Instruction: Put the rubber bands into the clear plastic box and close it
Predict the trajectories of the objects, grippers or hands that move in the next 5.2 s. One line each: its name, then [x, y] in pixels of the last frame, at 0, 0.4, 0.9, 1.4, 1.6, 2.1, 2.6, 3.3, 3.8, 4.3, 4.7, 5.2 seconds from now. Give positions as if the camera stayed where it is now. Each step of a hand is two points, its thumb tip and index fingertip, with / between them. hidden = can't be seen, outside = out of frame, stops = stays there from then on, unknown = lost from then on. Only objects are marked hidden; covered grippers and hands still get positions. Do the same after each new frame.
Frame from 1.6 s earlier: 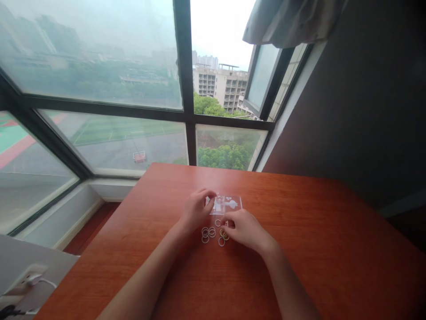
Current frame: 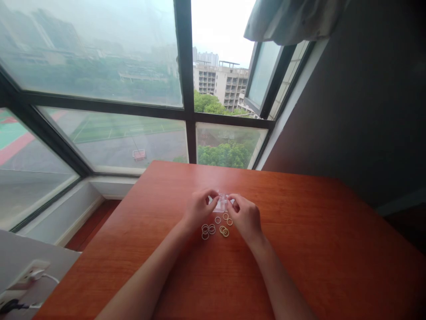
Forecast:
yellow rubber band: [226, 216] [226, 216] [225, 217] [224, 210] [224, 202] [223, 202] hidden hidden hidden hidden hidden hidden
yellow rubber band: [230, 221] [230, 221] [230, 221] [230, 221] [230, 221] [230, 221] [230, 221] [230, 221] [228, 211] [225, 207] [223, 203] hidden
left hand: [218, 198]/[219, 199] [214, 196]/[217, 194] [211, 197]/[215, 198] [215, 196]/[217, 196] [221, 198]/[222, 202] [225, 202]/[225, 205] [209, 197]/[210, 200] [205, 196]/[207, 197] [207, 197]/[209, 198] [225, 206]/[225, 209] [220, 203]/[221, 205] [210, 197]/[209, 200]
right hand: [229, 202]/[227, 201] [228, 204]/[226, 202] [226, 219]/[225, 219] [226, 212]/[224, 214] [227, 205]/[226, 207] [227, 205]/[225, 205] [233, 204]/[231, 205] [233, 221]/[231, 221] [232, 212]/[230, 213] [229, 206]/[228, 205] stops

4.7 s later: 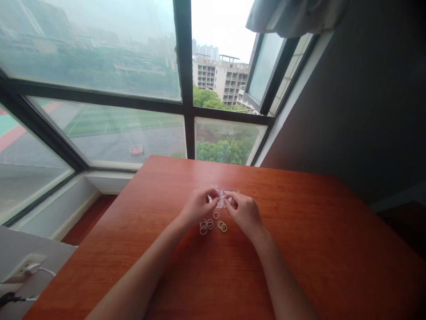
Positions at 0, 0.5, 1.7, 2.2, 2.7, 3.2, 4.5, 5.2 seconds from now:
yellow rubber band: [220, 224] [220, 224] [226, 200] [222, 199] hidden hidden hidden hidden
yellow rubber band: [222, 226] [222, 226] [222, 226] [222, 226] [222, 226] [221, 224] [225, 204] hidden
left hand: [218, 199]/[219, 201] [208, 193]/[207, 196] [212, 195]/[213, 198] [217, 201]/[218, 203] [207, 197]/[207, 199] [207, 196]/[207, 198] stops
right hand: [227, 201]/[226, 200] [227, 202]/[225, 201] [228, 203]/[227, 203] [228, 203]/[226, 204] [228, 205]/[226, 206] [223, 224]/[221, 224] [227, 207]/[226, 209] [227, 222]/[224, 223]

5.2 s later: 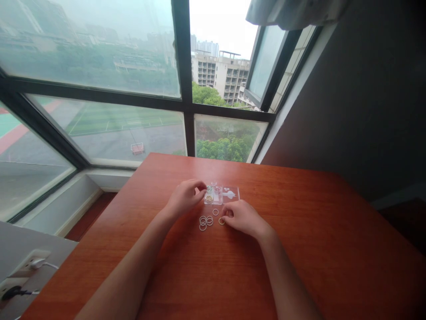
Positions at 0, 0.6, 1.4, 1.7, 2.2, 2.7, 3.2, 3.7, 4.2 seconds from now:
yellow rubber band: [222, 220] [222, 202] hidden hidden hidden hidden hidden hidden hidden
white rubber band: [210, 219] [210, 219] [210, 219] [210, 219] [210, 220] [223, 197] [220, 196] hidden hidden
left hand: [204, 191]/[206, 192] [214, 194]/[215, 196] [207, 193]/[207, 195] [204, 191]/[205, 192] [205, 192]/[206, 193] [210, 192]/[210, 194] [217, 199]/[219, 201] [213, 196]/[214, 198] [208, 193]/[211, 192]
right hand: [226, 218]/[223, 220] [226, 207]/[223, 208] [226, 200]/[224, 200] [221, 207]/[218, 207] [213, 220]/[210, 221] [223, 198]/[223, 199] [223, 198]/[222, 198] [226, 198]/[224, 199] [217, 212]/[219, 212]

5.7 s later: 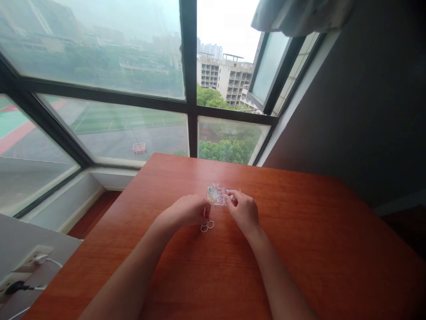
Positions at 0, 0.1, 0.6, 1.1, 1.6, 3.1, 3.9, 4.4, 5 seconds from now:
white rubber band: [205, 219] [205, 219] [216, 201] hidden hidden hidden hidden hidden hidden
white rubber band: [210, 224] [210, 224] [210, 224] [210, 224] [210, 224] [210, 203] hidden hidden hidden
white rubber band: [204, 228] [204, 228] [204, 228] [204, 228] [204, 228] [204, 228] [204, 228] [204, 234] [218, 224]
left hand: [203, 221]/[205, 221] [203, 221]/[205, 222] [214, 204]/[216, 207] [212, 195]/[215, 194] [201, 219]/[204, 221] [210, 204]/[210, 208] [203, 230]/[206, 233] [201, 228]/[204, 234] [215, 221]/[216, 223]

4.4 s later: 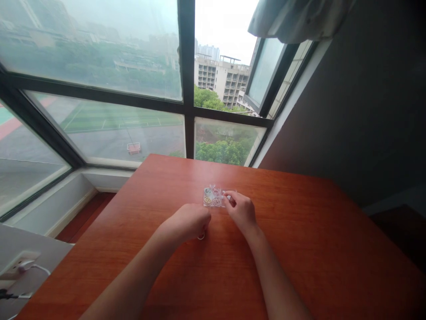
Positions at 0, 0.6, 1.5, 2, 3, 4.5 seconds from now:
white rubber band: [201, 236] [215, 225] hidden hidden hidden hidden
left hand: [198, 230]/[201, 235] [212, 222]/[212, 224] [210, 208]/[209, 187] [210, 207]/[210, 189] [212, 208]/[211, 185] [211, 206]/[210, 192]
right hand: [226, 198]/[224, 197] [228, 199]/[225, 197] [236, 198]/[237, 198] [219, 200]/[217, 191] [217, 206]/[212, 197] [222, 200]/[215, 193]

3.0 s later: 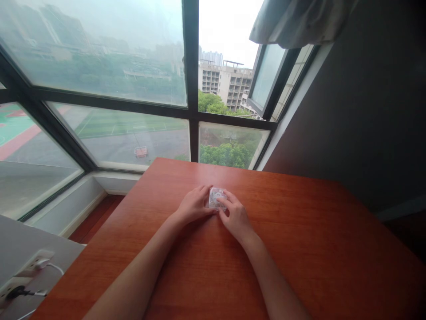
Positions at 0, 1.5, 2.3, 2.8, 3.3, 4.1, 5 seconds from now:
clear plastic box: [216, 198] [217, 198] [225, 197] [233, 192] [260, 189] stops
left hand: [216, 211]/[215, 187] [215, 209]/[214, 194] [220, 205]/[216, 202] stops
right hand: [221, 209]/[216, 200] [226, 203]/[219, 195] [222, 207]/[228, 192] [230, 202]/[238, 193] [256, 196]/[264, 191] [216, 208]/[212, 205] [220, 207]/[216, 212]

